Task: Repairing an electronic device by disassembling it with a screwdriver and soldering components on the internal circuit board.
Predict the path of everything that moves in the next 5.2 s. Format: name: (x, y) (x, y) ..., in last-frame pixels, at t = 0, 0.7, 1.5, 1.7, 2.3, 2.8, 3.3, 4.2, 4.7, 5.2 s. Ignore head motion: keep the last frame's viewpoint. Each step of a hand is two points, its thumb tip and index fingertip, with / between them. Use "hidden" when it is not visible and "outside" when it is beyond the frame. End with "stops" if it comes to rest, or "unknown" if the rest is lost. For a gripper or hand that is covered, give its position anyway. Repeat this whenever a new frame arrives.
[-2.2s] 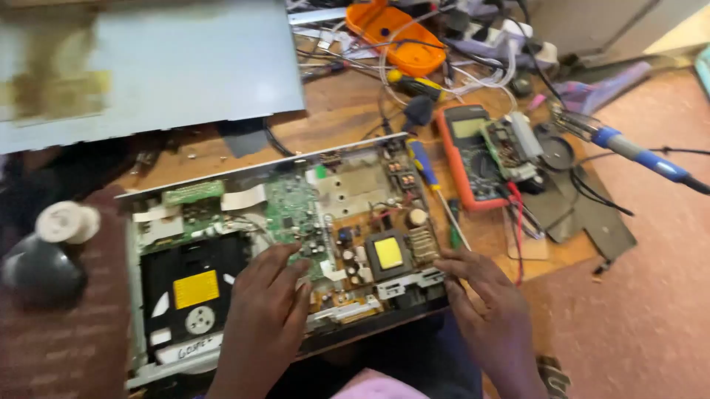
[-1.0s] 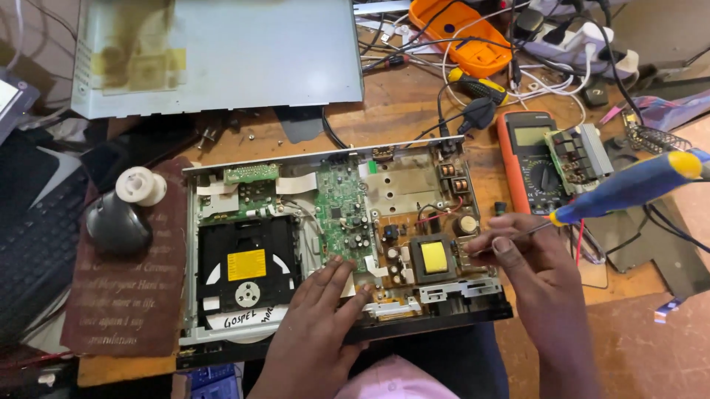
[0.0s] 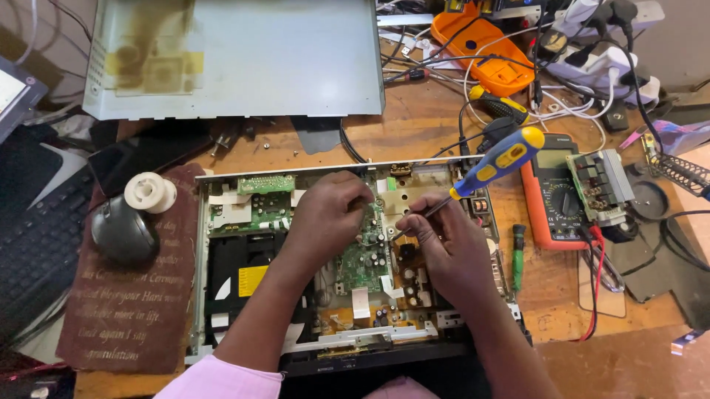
blue and yellow screwdriver: (468, 184) (444, 208) (427, 209) (430, 217) outside (582, 291) (546, 276) stops
coil of solder wire: (607, 269) (607, 269) (607, 269) (607, 269) (607, 269) (607, 269) (607, 269) (608, 275) (413, 335) (353, 293)
small green circuit board with heatsink: (600, 186) (600, 186) (600, 186) (600, 186) (600, 186) (600, 186) (600, 186) (600, 186) (617, 179) (471, 248)
left hand: (358, 205)/(370, 204) (412, 252)/(414, 248) (413, 243)/(414, 237) (415, 250)/(424, 226) (397, 225)/(403, 216) (382, 217)/(394, 201) (439, 351)/(437, 291) (457, 364)/(459, 303) (425, 339)/(427, 299) (351, 285)/(369, 272)
right hand: (408, 219)/(412, 213) (419, 224)/(442, 180) (454, 229)/(418, 185) (443, 238)/(423, 186) (697, 242)/outside (572, 321)/(583, 301) (667, 285)/(659, 265) (637, 305)/(631, 295) (608, 197)/(628, 176) (540, 239)/(527, 222)

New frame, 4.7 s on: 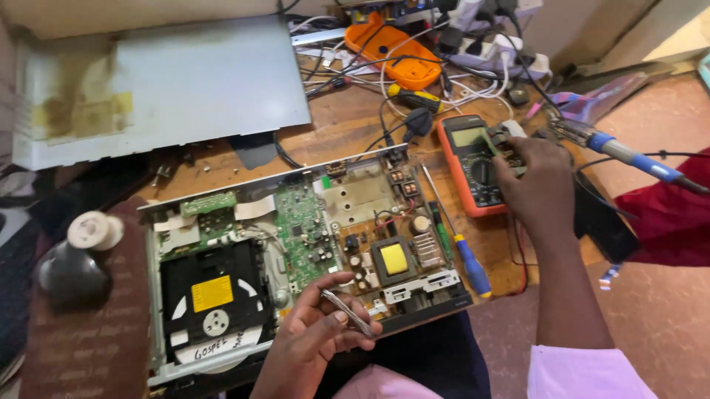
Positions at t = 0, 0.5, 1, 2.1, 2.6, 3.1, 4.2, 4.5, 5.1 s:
coil of solder wire: (347, 311) (286, 286) hidden (326, 302) (339, 327) (334, 317) (331, 325) (287, 340) hidden
small green circuit board with heatsink: (508, 144) (377, 223) (317, 245) stops
left hand: (345, 308)/(352, 276) (277, 275)/(293, 261) (273, 296)/(285, 275) (333, 308)/(335, 310) (334, 313)/(340, 302) (316, 299)/(325, 288) (333, 309)/(329, 279) (316, 310)/(322, 292) (252, 329)/(254, 330)
right hand: (498, 159)/(510, 139) (422, 200)/(411, 188) (329, 209)/(323, 204) (336, 314)/(335, 296) (342, 316)/(343, 314) (357, 297)/(354, 296) (373, 287)/(377, 279) (370, 314)/(363, 296) (598, 183)/(607, 171)

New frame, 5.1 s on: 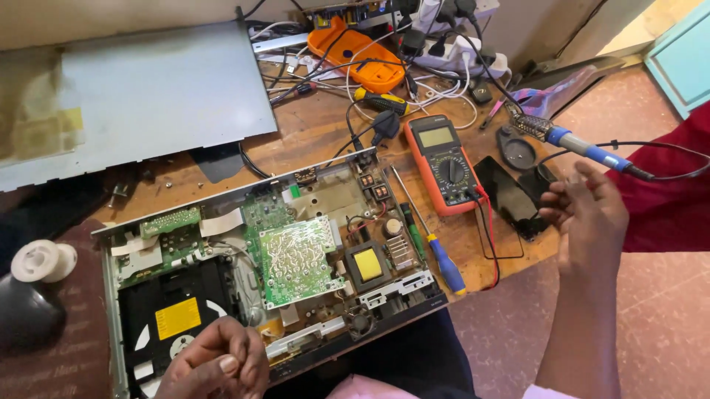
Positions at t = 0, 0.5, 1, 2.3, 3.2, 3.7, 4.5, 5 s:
coil of solder wire: hidden hidden hidden (258, 387) outside (226, 361) (219, 359) (201, 359)
small green circuit board with heatsink: (298, 262) (298, 262) (298, 262) (298, 262) (301, 264) (278, 303) (279, 294) (279, 294)
blue and grey soldering iron: (575, 144) (659, 166) (360, 281) (429, 278) (331, 217) (341, 308) (382, 274) (377, 279)
left hand: (235, 354)/(237, 355) (276, 358)/(271, 343) (302, 346)/(310, 337) (262, 319)/(257, 332) (264, 327)/(276, 300) (221, 292)/(230, 280) (195, 311)/(199, 299) (197, 301)/(195, 292)
right hand: (569, 178)/(577, 165) (688, 179)/(680, 156) (361, 323)/(364, 324) (470, 264)/(452, 265) (333, 245)/(323, 229) (337, 343)/(336, 332) (414, 279)/(385, 257) (407, 278)/(383, 260)

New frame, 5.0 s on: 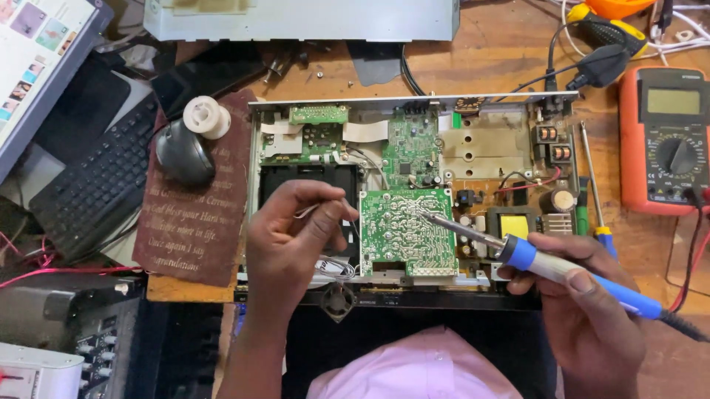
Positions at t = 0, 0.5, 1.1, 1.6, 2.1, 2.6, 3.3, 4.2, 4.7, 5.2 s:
coil of solder wire: (332, 268) (348, 299) (343, 279) stops
blue and grey soldering iron: (544, 264) (616, 302) (586, 311) (584, 313) (585, 316) (585, 315) (595, 315) (580, 311) (580, 310) (596, 302)
left hand: (341, 210)/(341, 200) (380, 263)/(373, 263) (435, 270)/(434, 275) (439, 270)/(432, 274) (441, 269)/(433, 273) (439, 269)/(432, 273) (432, 270)/(427, 276) stops
right hand: (576, 276)/(540, 241) (661, 304)/(602, 278) (625, 315)/(574, 289) (623, 319)/(574, 288) (620, 326)/(577, 294) (623, 326)/(576, 296) (641, 324)/(593, 295) (614, 315)/(570, 288) (613, 314)/(571, 287) (640, 307)/(597, 286)

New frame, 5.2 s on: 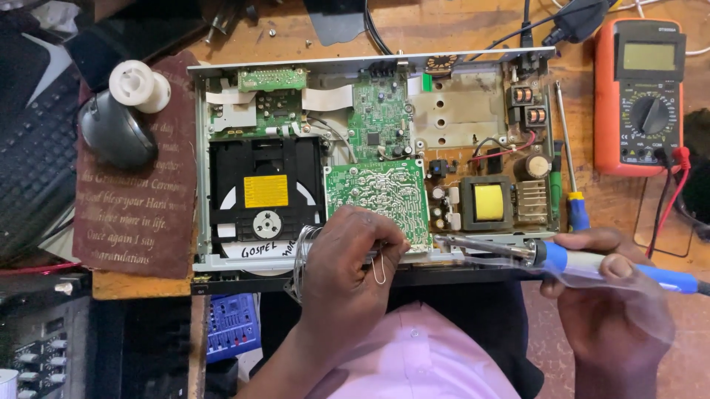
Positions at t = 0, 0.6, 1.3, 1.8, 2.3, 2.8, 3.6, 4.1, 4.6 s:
coil of solder wire: (301, 262) (301, 262) (299, 262) (298, 262) (298, 262) (297, 262) (290, 269) stops
blue and grey soldering iron: (570, 262) (557, 276) (557, 279) (557, 285) (556, 279) (556, 280) (546, 276) stops
left hand: (401, 242)/(399, 249) (398, 240)/(400, 251) (403, 243)/(399, 250) (400, 245)/(400, 254) (400, 242)/(401, 253) (403, 246)/(401, 254) (381, 255)/(387, 258) (387, 255)/(389, 259) (391, 254)/(390, 262)
right hand: (613, 264)/(571, 245) (588, 280)/(548, 254) (592, 267)/(543, 254) (589, 280)/(546, 256) (593, 276)/(550, 252) (590, 271)/(545, 254) (578, 267)/(532, 251) stops

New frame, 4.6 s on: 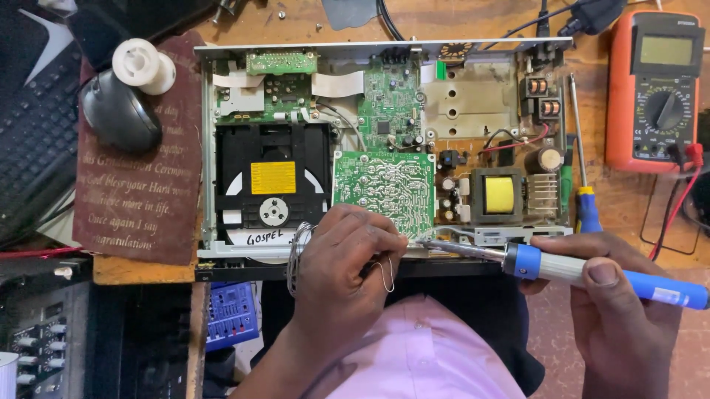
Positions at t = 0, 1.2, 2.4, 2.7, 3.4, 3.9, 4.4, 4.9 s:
coil of solder wire: (296, 257) (296, 258) (284, 265) stops
blue and grey soldering iron: (559, 268) (560, 270) (548, 268) (548, 266) (547, 266) (539, 262) stops
left hand: (402, 244)/(402, 252) (408, 242)/(402, 249) (396, 240)/(390, 241) (397, 240)/(391, 243) (398, 239)/(390, 244) (387, 241)/(384, 244) stops
right hand: (593, 261)/(547, 243) (592, 260)/(550, 245) (578, 262)/(538, 244) (579, 259)/(535, 239) (580, 267)/(537, 238) (572, 257)/(530, 240) stops

